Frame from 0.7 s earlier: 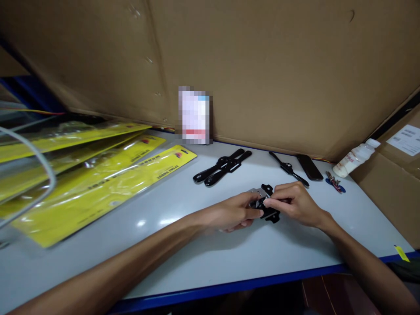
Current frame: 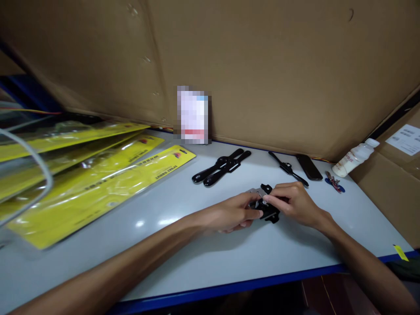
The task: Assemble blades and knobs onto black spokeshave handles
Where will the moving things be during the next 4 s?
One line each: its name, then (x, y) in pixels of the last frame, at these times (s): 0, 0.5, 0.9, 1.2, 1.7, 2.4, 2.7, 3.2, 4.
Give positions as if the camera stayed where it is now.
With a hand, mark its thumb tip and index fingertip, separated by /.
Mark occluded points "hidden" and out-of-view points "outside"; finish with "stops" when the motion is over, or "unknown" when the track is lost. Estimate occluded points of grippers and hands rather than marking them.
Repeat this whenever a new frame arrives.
black spokeshave handle: (267, 208) (267, 208) (267, 208) (268, 205) (258, 196) (254, 196) stops
left hand: (266, 213)/(266, 210) (266, 213)/(266, 209) (266, 212)/(268, 206) (266, 206)/(268, 202) (256, 194)/(260, 196) (254, 192)/(262, 191) (253, 195)/(263, 193) stops
right hand: (262, 199)/(272, 213) (262, 198)/(269, 210) (264, 197)/(266, 206) (271, 192)/(272, 199) (270, 196)/(260, 189) (269, 197)/(256, 184) (269, 198)/(255, 187) stops

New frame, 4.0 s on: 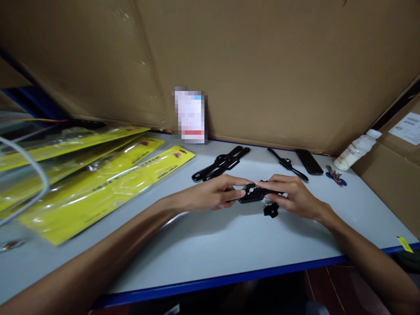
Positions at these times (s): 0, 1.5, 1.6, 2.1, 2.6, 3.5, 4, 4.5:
black spokeshave handle: (252, 193) (255, 198) (255, 198) (254, 198) (252, 197) (281, 165) stops
left hand: (250, 193)/(261, 190) (255, 208)/(269, 195) (255, 208)/(269, 194) (248, 209)/(265, 192) (239, 204)/(263, 191) (221, 168)/(224, 163) (231, 169)/(224, 163) (234, 164)/(231, 165)
right hand: (266, 194)/(252, 185) (261, 195)/(264, 199) (261, 195)/(264, 200) (275, 174)/(278, 188) (266, 185)/(273, 198) (283, 170)/(286, 177) (284, 175)/(287, 175) (265, 187)/(264, 185)

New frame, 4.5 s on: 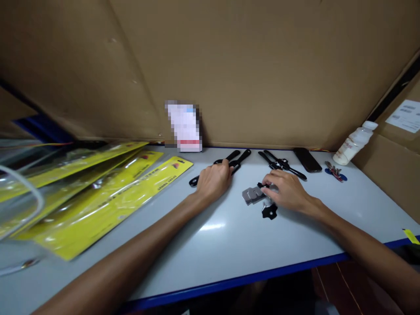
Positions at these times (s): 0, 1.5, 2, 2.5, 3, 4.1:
black spokeshave handle: (231, 167) (238, 180) (246, 175) (253, 176) (253, 176) (245, 173)
gray steel blade: (255, 192) (259, 178) (254, 180) (252, 173) (251, 174) (243, 171)
left hand: (231, 169)/(229, 170) (242, 176)/(243, 179) (246, 172)/(244, 186) (253, 173)/(251, 188) (252, 176)/(252, 189) (245, 174)/(239, 183)
right hand: (263, 189)/(262, 187) (258, 175)/(265, 181) (256, 178)/(264, 185) (257, 179)/(261, 183) (253, 182)/(259, 188) (272, 173)/(277, 178)

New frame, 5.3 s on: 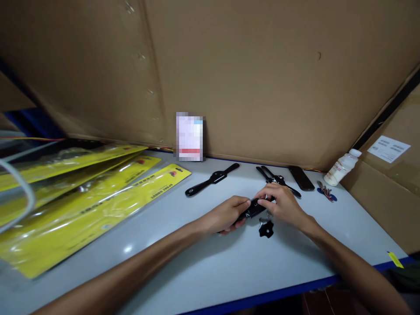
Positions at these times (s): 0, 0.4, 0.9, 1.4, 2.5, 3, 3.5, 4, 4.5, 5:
black spokeshave handle: (254, 208) (253, 207) (251, 201) (255, 206) (253, 208) (253, 209) (252, 213) (254, 214) (253, 215) (254, 219)
black cap plate: (255, 205) (253, 204) (250, 197) (254, 204) (253, 205) (252, 206) (252, 211) (254, 211) (253, 214) (254, 217)
small silver thumb screw: hidden hidden (267, 215) (266, 204) (253, 201) (253, 203) (254, 205) (255, 207) hidden hidden
left hand: (256, 202)/(247, 213) (255, 205)/(246, 213) (249, 200)/(243, 208) (254, 204)/(247, 212) (256, 205)/(247, 213) (251, 208)/(244, 214) (253, 210)/(254, 214) (253, 209)/(259, 212) (253, 212)/(255, 216) (256, 214)/(256, 218)
right hand: (258, 201)/(254, 201) (258, 196)/(257, 199) (274, 218)/(265, 220) (267, 208)/(269, 206) (255, 199)/(257, 204) (257, 200)/(253, 209) (251, 207)/(248, 211) (256, 205)/(252, 203) (253, 203)/(261, 212) (251, 211)/(256, 213)

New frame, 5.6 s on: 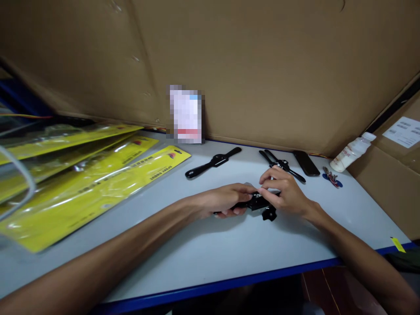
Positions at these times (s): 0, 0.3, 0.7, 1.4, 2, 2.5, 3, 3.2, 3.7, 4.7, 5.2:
left hand: (254, 199)/(257, 202) (255, 198)/(256, 201) (256, 199)/(257, 202) (254, 199)/(257, 202) (258, 204)/(264, 202) (256, 203)/(266, 200) (257, 203)/(267, 200) (255, 203)/(266, 198) (258, 204)/(265, 201) (258, 202)/(260, 210) (258, 206)/(269, 204)
right hand: (258, 190)/(260, 198) (258, 190)/(258, 199) (258, 191)/(260, 200) (258, 192)/(262, 203) (265, 194)/(272, 202) (262, 202)/(274, 212) (262, 203)/(274, 212) (262, 202)/(275, 211) (265, 190)/(264, 191) (256, 199)/(261, 200) (262, 203)/(273, 217)

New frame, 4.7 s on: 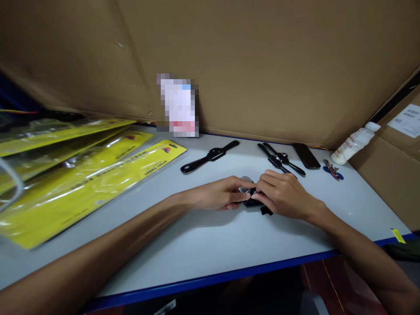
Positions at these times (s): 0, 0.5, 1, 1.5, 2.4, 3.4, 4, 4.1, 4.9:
black spokeshave handle: (255, 197) (256, 200) (255, 196) (255, 196) (267, 164) stops
black spokeshave handle: (215, 154) (215, 154) (215, 154) (215, 154) (215, 153) (216, 155) (233, 156) (236, 156) (246, 166)
gray steel blade: (247, 181) (247, 181) (247, 181) (247, 181) (247, 181) (240, 184) (250, 177) (250, 178) (254, 174)
black cap plate: (253, 193) (257, 196) (255, 193) (255, 193) (268, 162) hidden hidden hidden hidden
left hand: (255, 196)/(258, 204) (256, 199)/(267, 197) (255, 195)/(268, 194) (254, 194)/(268, 195) (213, 153)/(210, 147) (218, 158)/(213, 162) (235, 154)/(235, 164) (237, 156)/(236, 166) (241, 163)/(239, 176)
right hand: (253, 193)/(260, 194) (260, 196)/(271, 211) (259, 194)/(274, 204) (260, 195)/(274, 205) (273, 171)/(275, 174) (252, 189)/(242, 177) (251, 181)/(262, 180) (251, 177)/(262, 177) (251, 176)/(258, 179)

